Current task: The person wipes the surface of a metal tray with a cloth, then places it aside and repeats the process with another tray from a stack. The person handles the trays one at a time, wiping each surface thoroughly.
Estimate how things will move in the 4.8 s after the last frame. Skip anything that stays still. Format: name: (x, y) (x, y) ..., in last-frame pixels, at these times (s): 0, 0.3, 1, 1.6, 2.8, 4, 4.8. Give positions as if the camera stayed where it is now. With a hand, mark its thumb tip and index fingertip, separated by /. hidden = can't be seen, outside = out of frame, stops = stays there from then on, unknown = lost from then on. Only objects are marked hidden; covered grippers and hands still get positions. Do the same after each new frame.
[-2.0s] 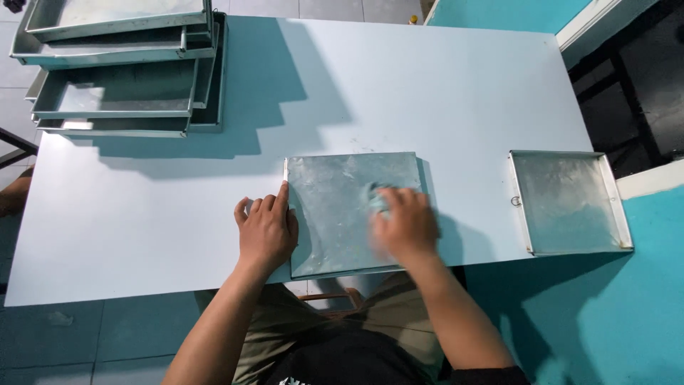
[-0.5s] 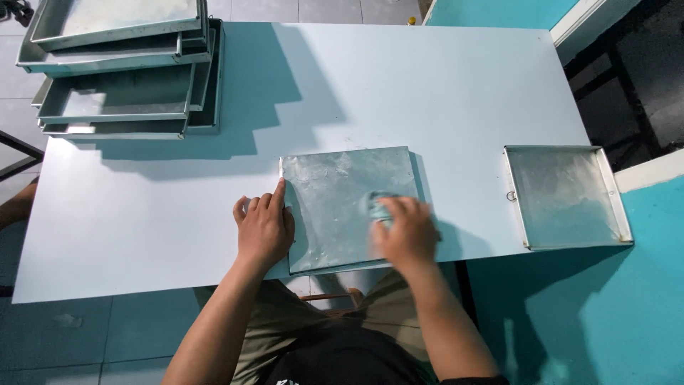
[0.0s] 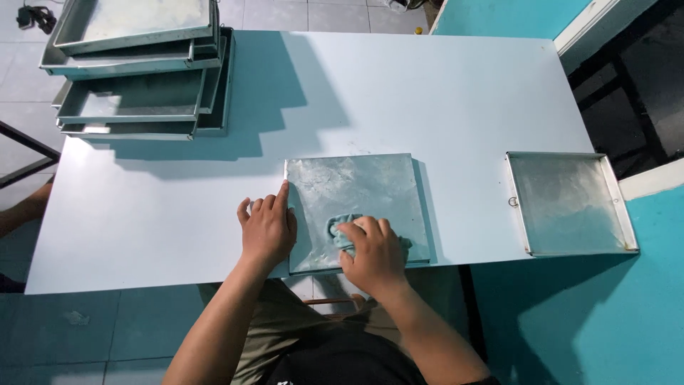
blue-green cloth: (347, 232) (361, 225) (388, 199) (299, 204) (297, 156) (417, 219) (391, 190)
left hand: (287, 213)/(287, 188) (295, 217)/(295, 192) (345, 266)/(358, 246) (345, 261)/(352, 248) (345, 257)/(351, 242) (344, 258)/(357, 240) (347, 261)/(360, 242)
right hand: (348, 253)/(340, 230) (362, 243)/(357, 220) (386, 202)/(391, 188) (310, 217)/(288, 204) (301, 165)/(290, 150) (413, 224)/(429, 204) (385, 203)/(393, 186)

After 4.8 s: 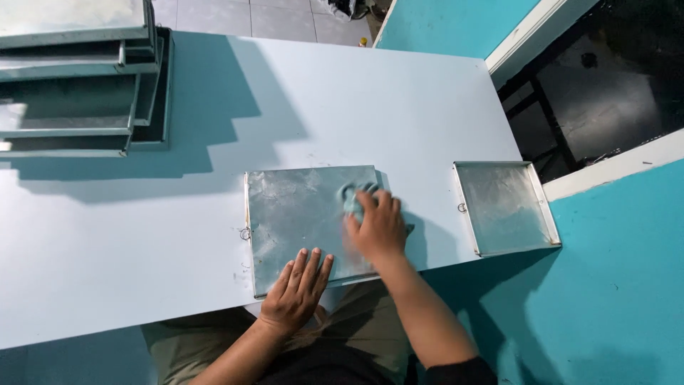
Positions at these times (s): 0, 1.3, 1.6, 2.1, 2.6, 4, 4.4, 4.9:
blue-green cloth: (357, 202) (304, 268) (281, 282) (351, 281) (293, 273) (290, 241) (299, 257) (276, 235)
left hand: (319, 280)/(332, 259) (266, 205)/(271, 180) (263, 204)/(271, 178) (263, 207)/(270, 178) (263, 206)/(271, 178) (265, 205)/(271, 178) (256, 190)/(253, 169) (312, 275)/(318, 243)
right hand: (351, 216)/(359, 198) (288, 289)/(296, 264) (273, 315)/(267, 282) (348, 305)/(340, 284) (292, 299)/(284, 269) (277, 264)/(294, 217) (365, 239)/(375, 216) (358, 241)/(370, 216)

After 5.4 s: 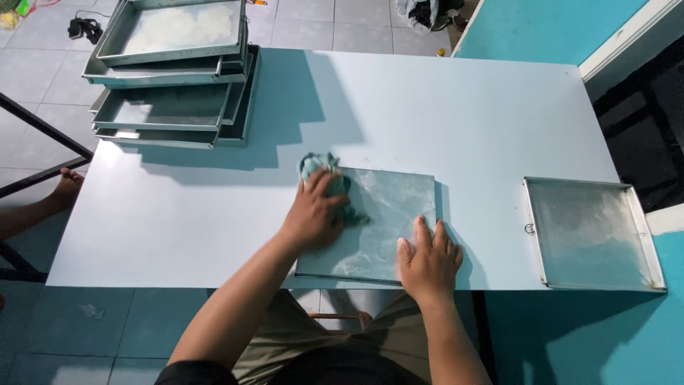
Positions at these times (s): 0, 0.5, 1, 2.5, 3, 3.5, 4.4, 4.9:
blue-green cloth: (324, 180) (310, 206) (309, 209) (302, 219) (320, 202) (370, 229) (327, 210) (325, 228)
left hand: (341, 220)/(348, 201) (324, 246)/(328, 223) (329, 257)/(332, 241) (332, 258)/(331, 242) (337, 240)/(340, 223) (377, 282)/(387, 261) (337, 257)/(349, 242) (279, 244)/(278, 225)

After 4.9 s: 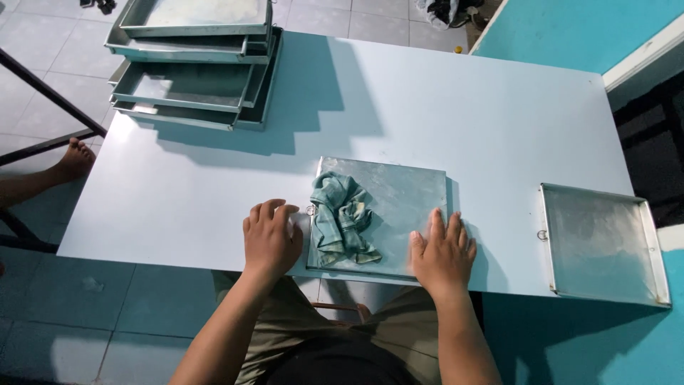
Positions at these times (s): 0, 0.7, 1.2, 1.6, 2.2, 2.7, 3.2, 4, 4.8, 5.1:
rectangular metal tray: (379, 217) (379, 212) (377, 211) (375, 213) (378, 213) (380, 215) (379, 210) (364, 219) (374, 198) (573, 174)
blue-green cloth: (341, 217) (340, 192) (342, 190) (433, 193) (400, 202) (327, 208) (453, 179) (449, 216) (458, 239) (458, 239)
left hand: (294, 229)/(294, 210) (300, 213)/(303, 202) (301, 225)/(305, 216) (305, 224)/(307, 215) (306, 226)/(304, 217) (302, 229)/(302, 220) (305, 226)/(305, 216) (289, 236)/(291, 214) (308, 239)/(282, 193) (364, 250)/(357, 207)
right hand: (416, 233)/(438, 213) (314, 218)/(310, 196) (322, 219)/(317, 194) (409, 215)/(417, 189) (389, 228)/(387, 207) (312, 242)/(302, 226) (449, 191)/(449, 170) (439, 256)/(433, 236) (462, 280)/(455, 302) (557, 284)/(547, 280)

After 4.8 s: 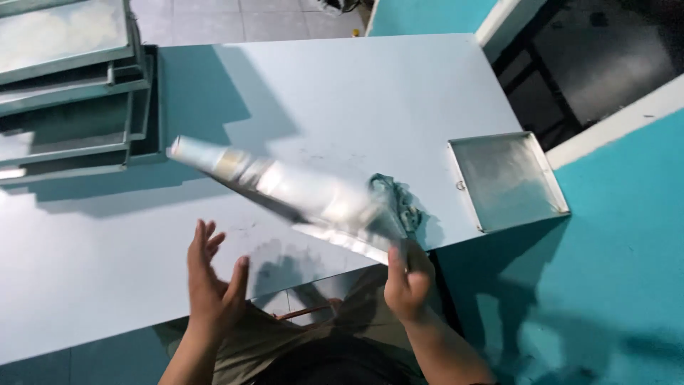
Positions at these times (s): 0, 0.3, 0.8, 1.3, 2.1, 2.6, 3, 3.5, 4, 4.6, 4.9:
rectangular metal tray: (294, 201) (459, 130) (519, 170) (514, 174) (510, 181) stops
blue-green cloth: (398, 205) (398, 205) (398, 205) (398, 205) (398, 205) (398, 205) (326, 204) (305, 200) (304, 200) (308, 201) (309, 202)
metal tray with residue: (59, 34) (59, 34) (59, 34) (59, 34) (59, 34) (59, 34) (59, 34) outside (1, 29) outside outside
left hand: (242, 261)/(199, 223) (302, 253)/(284, 213) (286, 261)/(286, 239) (285, 263)/(286, 240) (287, 265)/(284, 243) (251, 246)/(245, 223) (130, 136)/(124, 111) (123, 48)/(122, 54) (110, 55)/(112, 53) (123, 56)/(127, 50) (178, 76)/(188, 74)
right hand: (394, 252)/(396, 273) (474, 228)/(466, 227) (569, 205)/(578, 201) (569, 210)/(583, 209) (505, 195)/(532, 183) (353, 216)/(371, 180) (329, 219)/(347, 190) (312, 222)/(325, 190) stops

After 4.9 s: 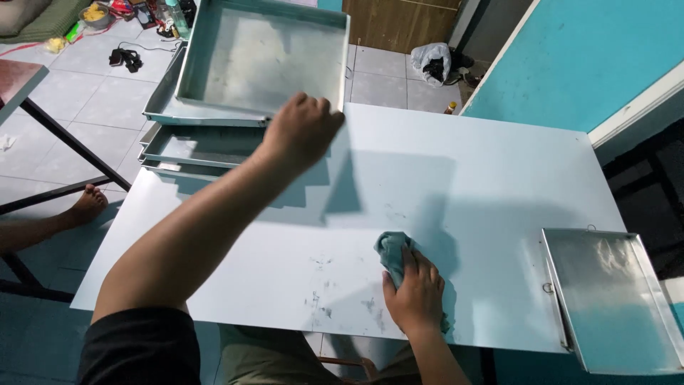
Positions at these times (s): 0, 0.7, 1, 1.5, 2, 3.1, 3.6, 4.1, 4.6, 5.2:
blue-green cloth: (394, 256) (456, 267) (461, 268) (459, 269) (462, 270) (413, 260) (403, 251) (407, 259) (407, 305) (406, 241)
metal tray with residue: (267, 58) (337, 238) (362, 262) (374, 266) (377, 269) (371, 263) stops
left hand: (321, 125)/(328, 124) (390, 306)/(387, 308) (412, 329)/(411, 323) (429, 330)/(425, 330) (329, 266)/(316, 239) (312, 302)/(334, 271) (379, 313)/(367, 313) (377, 323)/(366, 319) (371, 321)/(363, 320) (372, 320)/(364, 317)
right hand: (384, 274)/(404, 248) (451, 285)/(467, 261) (452, 284)/(472, 260) (452, 285)/(470, 261) (456, 288)/(470, 263) (428, 260)/(415, 240) (400, 267)/(405, 238) (414, 271)/(411, 246) (420, 319)/(413, 304) (413, 247)/(418, 239)

